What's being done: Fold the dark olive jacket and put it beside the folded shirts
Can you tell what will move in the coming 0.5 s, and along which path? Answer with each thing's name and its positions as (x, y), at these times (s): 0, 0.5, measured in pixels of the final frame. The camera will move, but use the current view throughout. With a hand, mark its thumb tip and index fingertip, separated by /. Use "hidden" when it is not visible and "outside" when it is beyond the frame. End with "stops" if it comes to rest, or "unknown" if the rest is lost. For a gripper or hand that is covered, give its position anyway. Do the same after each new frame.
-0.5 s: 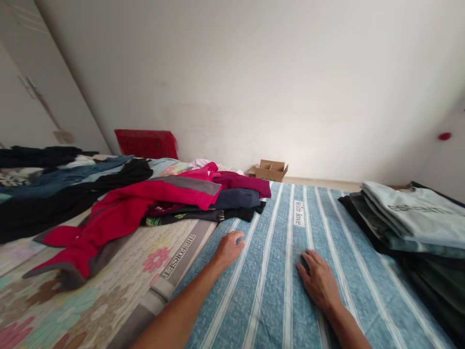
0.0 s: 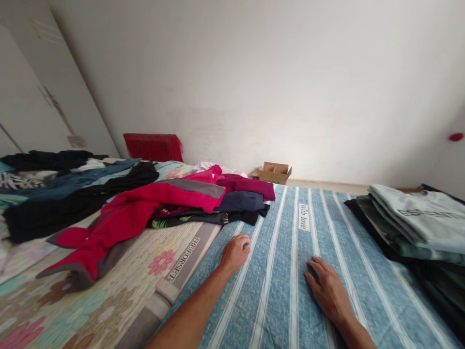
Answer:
left hand: (247, 246)/(252, 245) (207, 203)/(205, 207)

